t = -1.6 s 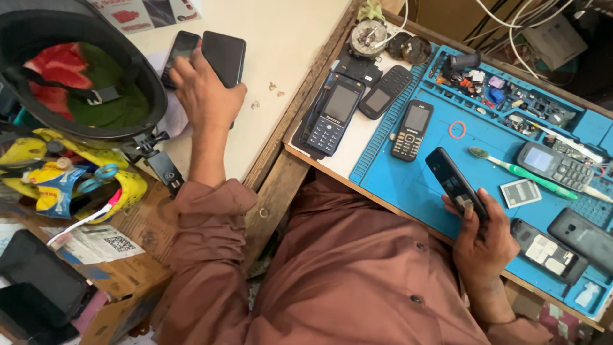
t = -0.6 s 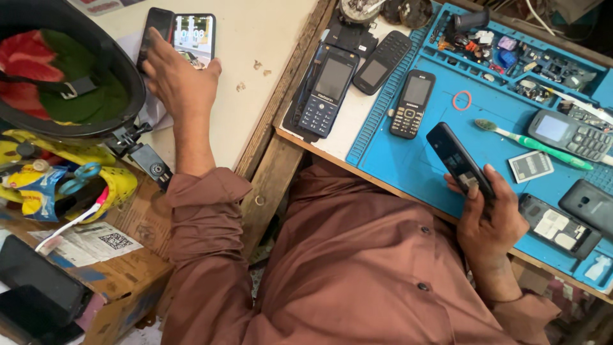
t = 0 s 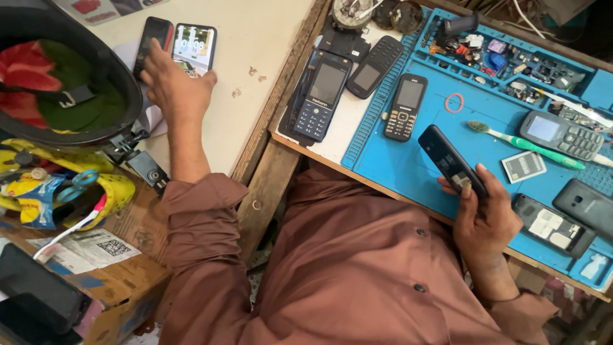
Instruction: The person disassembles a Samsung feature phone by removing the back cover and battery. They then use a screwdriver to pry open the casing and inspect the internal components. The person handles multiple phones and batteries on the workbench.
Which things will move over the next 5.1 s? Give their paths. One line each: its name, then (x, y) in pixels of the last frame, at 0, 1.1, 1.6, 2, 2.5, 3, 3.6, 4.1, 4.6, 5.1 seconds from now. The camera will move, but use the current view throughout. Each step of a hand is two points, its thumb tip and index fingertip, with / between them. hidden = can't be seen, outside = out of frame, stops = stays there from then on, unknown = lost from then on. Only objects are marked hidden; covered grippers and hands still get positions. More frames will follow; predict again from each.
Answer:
black keypad phone with white keys: (453, 164) (454, 163) (453, 163) (453, 165) (454, 165) (494, 164) (461, 162) (450, 158) (446, 158) (443, 161)
black touchscreen smartphone: (192, 58) (193, 58) (194, 58) (195, 58) (204, 68) stops
left hand: (214, 77)/(148, 40) (214, 77)/(157, 43) (214, 79)/(168, 49) (214, 78)/(167, 47) (222, 77)/(162, 46) (437, 127)/(423, 70) (465, 172)/(464, 114) (450, 173)/(455, 112) (449, 171)/(452, 113) (448, 175)/(451, 116)
right hand: (467, 184)/(478, 165) (469, 183)/(479, 164) (469, 184)/(480, 165) (470, 185)/(480, 166) (469, 187)/(480, 166) (498, 193)/(525, 175) (448, 202)/(473, 174) (427, 204)/(455, 174) (445, 202)/(453, 174) (437, 209)/(449, 179)

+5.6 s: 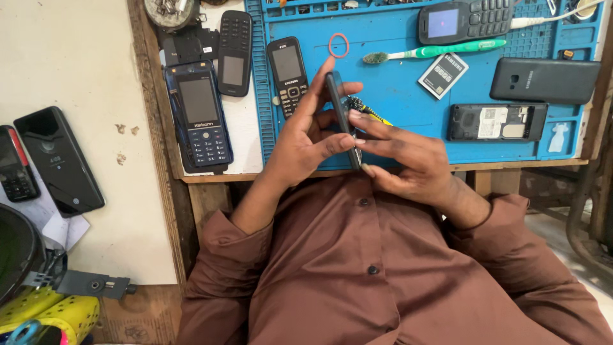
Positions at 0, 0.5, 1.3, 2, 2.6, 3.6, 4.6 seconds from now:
black keypad phone with white keys: (344, 121) (345, 121) (332, 121) (301, 106) (298, 100) (306, 102) (341, 122)
yellow and black screwdriver: (374, 116) (374, 116) (374, 116) (374, 151) (383, 145) (385, 146) (420, 135)
left hand: (354, 142)/(328, 59) (355, 143)/(327, 61) (337, 136)/(318, 64) (303, 118)/(273, 54) (293, 108)/(269, 55) (311, 113)/(274, 53) (323, 128)/(334, 83)
right hand: (367, 168)/(359, 139) (365, 172)/(360, 142) (378, 138)/(385, 107) (377, 154)/(379, 141) (378, 154)/(391, 146) (379, 160)/(388, 147) (411, 147)/(406, 131)

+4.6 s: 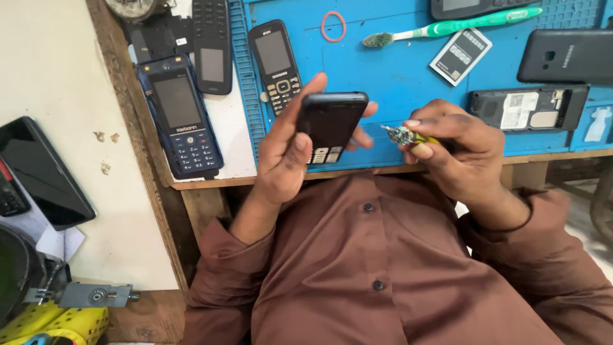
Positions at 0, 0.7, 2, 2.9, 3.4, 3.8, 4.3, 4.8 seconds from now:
black keypad phone with white keys: (329, 127) (320, 112) (329, 110) (323, 111) (337, 122) (366, 137) (367, 133) (373, 137)
yellow and black screwdriver: (423, 141) (403, 131) (402, 122) (428, 120) (430, 137) (432, 150) (434, 141) (436, 134)
left hand: (305, 138)/(318, 77) (296, 107)/(309, 64) (337, 117)/(317, 60) (324, 115)/(313, 62) (335, 127)/(331, 74) (361, 145)/(367, 92) (363, 139)/(363, 88) (371, 144)/(369, 93)
right hand: (417, 145)/(411, 124) (396, 139)/(389, 113) (404, 132)/(397, 115) (425, 126)/(423, 97) (416, 148)/(415, 123) (399, 159)/(403, 124) (398, 150)/(404, 121) (405, 142)/(408, 122)

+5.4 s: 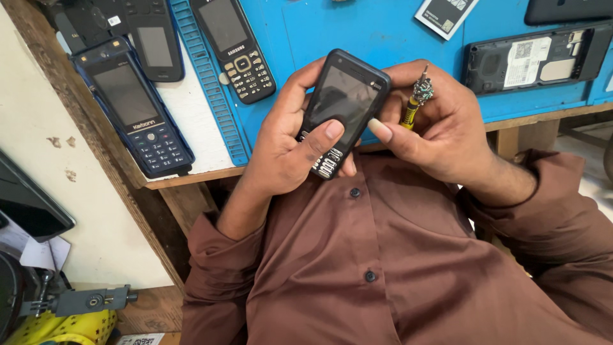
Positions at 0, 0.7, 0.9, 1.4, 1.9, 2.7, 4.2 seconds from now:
black keypad phone with white keys: (342, 113) (344, 111) (345, 113) (344, 112) (346, 116) (302, 100) (312, 114)
yellow and black screwdriver: (413, 108) (416, 106) (418, 103) (416, 102) (417, 97) (378, 52) (355, 73)
green and white toothbrush: outside outside outside outside outside outside (387, 114)
left hand: (336, 124)/(330, 57) (339, 124)/(333, 58) (340, 125)/(334, 59) (340, 124)/(333, 59) (341, 126)/(341, 60) (265, 93)/(295, 55) (295, 89)/(322, 75)
right hand: (379, 129)/(378, 89) (382, 123)/(382, 90) (383, 121)/(382, 92) (384, 121)/(381, 92) (393, 111)/(383, 94) (398, 76)/(374, 30) (383, 110)/(344, 114)

